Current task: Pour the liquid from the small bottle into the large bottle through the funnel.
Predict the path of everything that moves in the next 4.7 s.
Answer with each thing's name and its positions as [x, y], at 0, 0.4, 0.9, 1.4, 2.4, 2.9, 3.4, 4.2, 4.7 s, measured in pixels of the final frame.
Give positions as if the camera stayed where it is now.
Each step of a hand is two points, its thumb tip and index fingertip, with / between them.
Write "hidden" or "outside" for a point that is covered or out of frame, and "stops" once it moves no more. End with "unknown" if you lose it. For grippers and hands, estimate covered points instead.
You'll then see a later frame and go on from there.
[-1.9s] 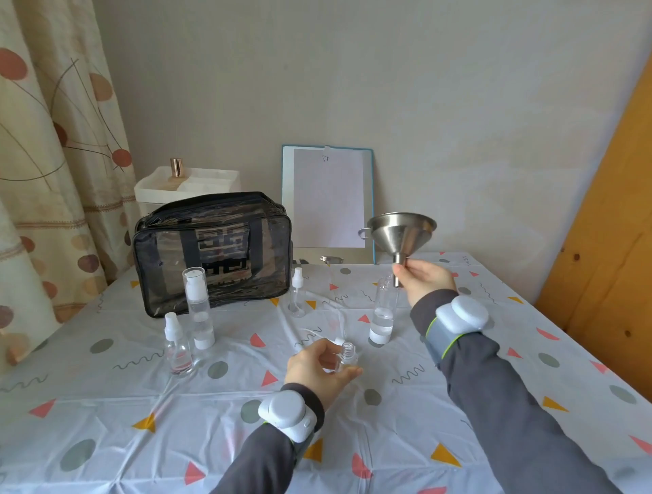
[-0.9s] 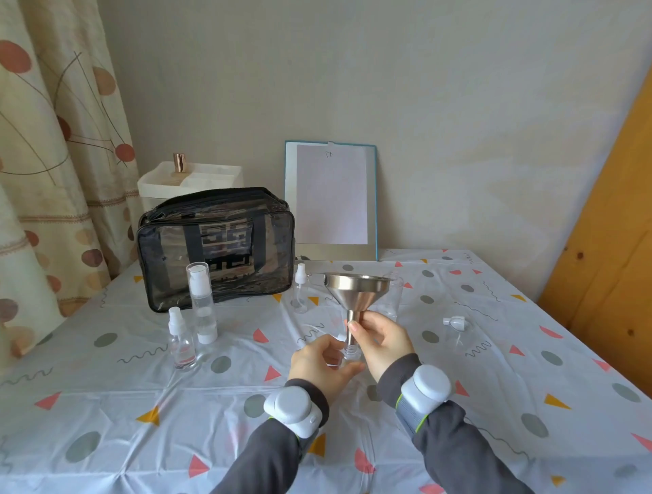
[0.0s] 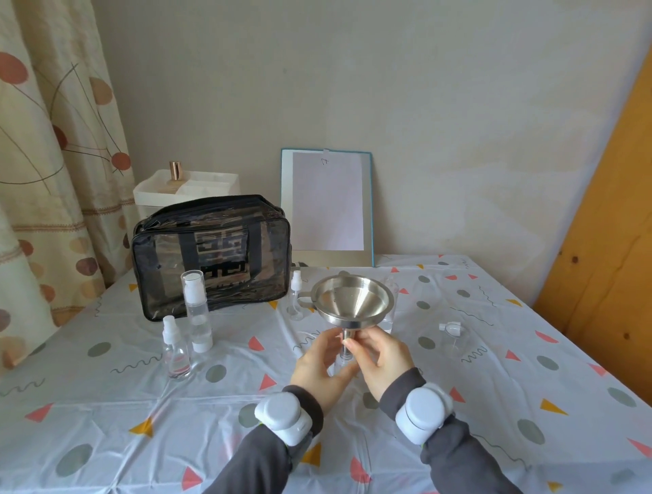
tall clear bottle with white base: [386, 322] [386, 322] [386, 322] [382, 313] [433, 283] [440, 303] [440, 314] [437, 315] [428, 314]
left hand: [359, 362]/[348, 333] [354, 350]/[361, 335] [357, 344]/[350, 341] [351, 344]/[355, 339] stops
right hand: [345, 339]/[343, 336] [349, 346]/[352, 334] [384, 315]/[402, 293] [375, 306]/[394, 290] [395, 285]/[403, 250] [400, 290]/[396, 253] [403, 293]/[394, 256] [404, 291]/[389, 255] [404, 291]/[389, 256]

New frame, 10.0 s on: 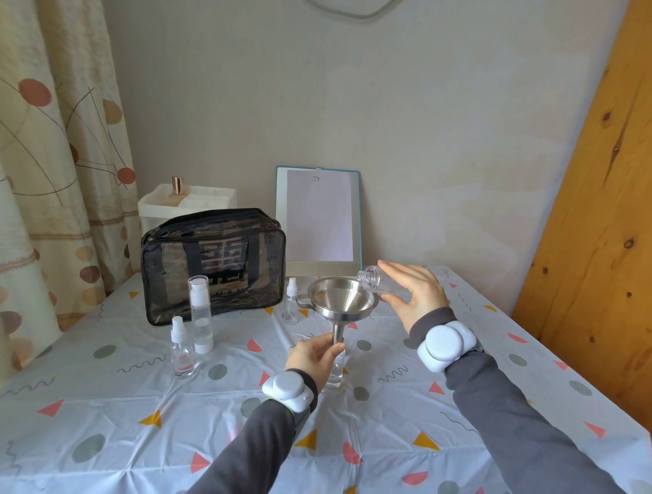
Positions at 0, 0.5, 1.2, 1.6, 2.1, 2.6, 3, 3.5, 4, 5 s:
stainless steel funnel: [342, 304] [341, 304] [341, 303] [342, 305] [341, 303] [339, 304] [338, 303] [337, 302] [337, 299] [410, 279]
tall clear bottle with white base: [394, 281] [398, 293] [374, 319] [374, 322] [377, 314] stops
left hand: [342, 343]/[345, 340] [341, 342]/[344, 341] [343, 345]/[346, 342] [343, 344]/[347, 341] [343, 344]/[348, 345] [346, 348]/[345, 340] [348, 360]/[339, 346] [343, 361]/[334, 345] stops
right hand: [385, 296]/[381, 264] [383, 295]/[392, 266] [369, 311]/[376, 295] [371, 313]/[378, 298] [353, 344]/[356, 321] [331, 333]/[329, 332] [330, 334]/[330, 333] [329, 332]/[328, 334] [330, 328]/[329, 327] [395, 303]/[392, 304]

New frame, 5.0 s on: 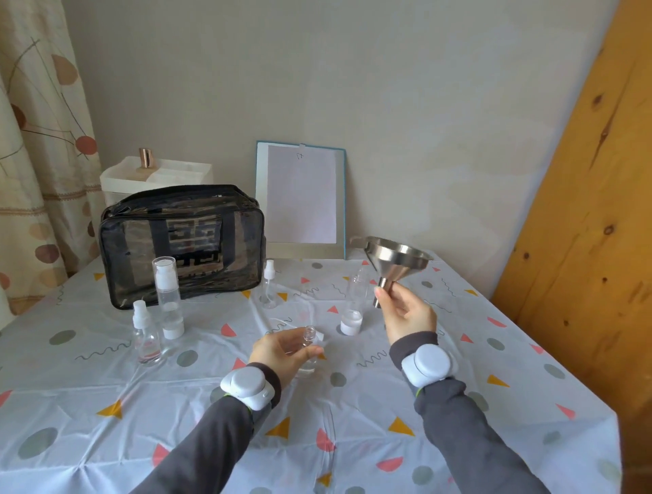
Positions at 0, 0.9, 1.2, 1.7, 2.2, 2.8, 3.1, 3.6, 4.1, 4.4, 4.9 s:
stainless steel funnel: [393, 264] [460, 323] [454, 325] stops
white spray pump cap: [319, 336] [319, 336] [319, 336] [319, 336] [319, 336] hidden hidden hidden [280, 254] [285, 262] [304, 278]
left hand: [322, 349]/[310, 331] [323, 349]/[310, 330] [323, 350]/[309, 332] [324, 349]/[310, 331] [317, 351]/[310, 332] [271, 343]/[293, 313] [297, 317]/[302, 304] [310, 333]/[308, 332] [288, 258]/[282, 253] [292, 268]/[285, 261] [311, 284]/[308, 277]
right hand: [377, 288]/[374, 290] [450, 343]/[452, 356] [448, 347]/[450, 358] [451, 341]/[462, 337] [311, 348]/[322, 324] [295, 344]/[306, 336] [295, 347]/[305, 338] [295, 347]/[302, 336] [296, 344]/[308, 338] stops

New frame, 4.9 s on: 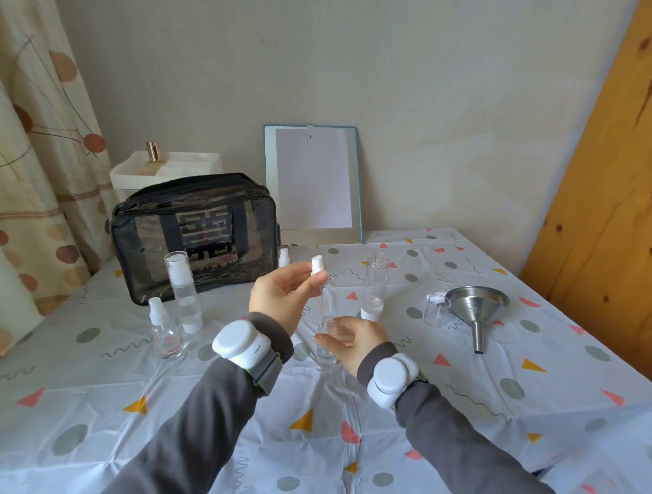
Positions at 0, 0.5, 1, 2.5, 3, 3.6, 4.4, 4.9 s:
small clear bottle: [326, 343] [326, 348] [314, 340] [311, 342] stops
white spray pump cap: [318, 266] [330, 305] [318, 311] [311, 308] [310, 307] [312, 309] [312, 308] [306, 316]
left hand: [325, 273]/[321, 265] [336, 312]/[332, 305] [329, 344]/[316, 301] [314, 342]/[309, 325] [316, 343]/[311, 326] [315, 342]/[310, 323] [316, 342]/[312, 323] [311, 348]/[310, 328]
right hand: [314, 334]/[325, 327] [315, 334]/[324, 324] [304, 333]/[303, 331] [291, 317]/[302, 310] [298, 316]/[304, 306] [295, 317]/[305, 305] [303, 318]/[304, 294] [302, 333]/[308, 310]

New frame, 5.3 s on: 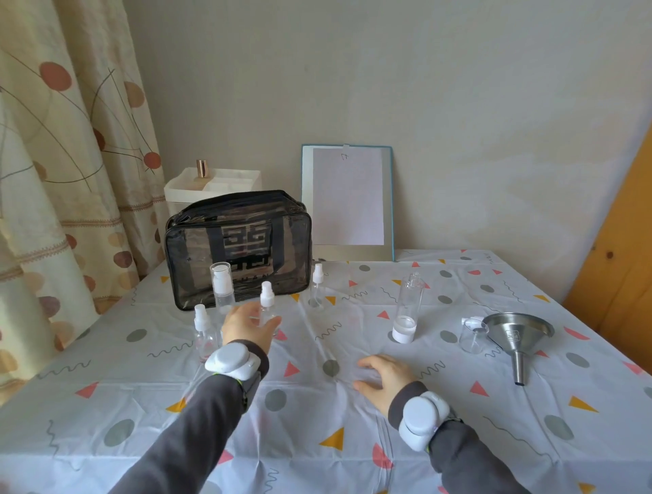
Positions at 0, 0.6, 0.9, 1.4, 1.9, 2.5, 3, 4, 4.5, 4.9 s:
small clear bottle: [268, 321] [251, 326] stops
white spray pump cap: [267, 295] [248, 304] stops
small clear spray bottle with white top: [317, 286] [317, 286] [317, 286] [317, 286] [320, 281] [320, 282] [334, 296] [336, 366] stops
left hand: [276, 314]/[262, 307] [258, 328]/[236, 315] [277, 322]/[257, 283] [327, 276]/[304, 263] [324, 290]/[308, 276] [322, 290]/[310, 281] [347, 304]/[336, 293] [348, 380]/[338, 361] [348, 380]/[341, 365] [351, 385]/[340, 365]
right hand: [354, 376]/[356, 357] [354, 377]/[356, 365] [353, 376]/[355, 364] [354, 376]/[354, 363] [354, 377]/[355, 366] [353, 377]/[355, 366] [357, 378]/[357, 366] [349, 343]/[344, 341] [325, 361]/[330, 353] [341, 368]/[342, 344]

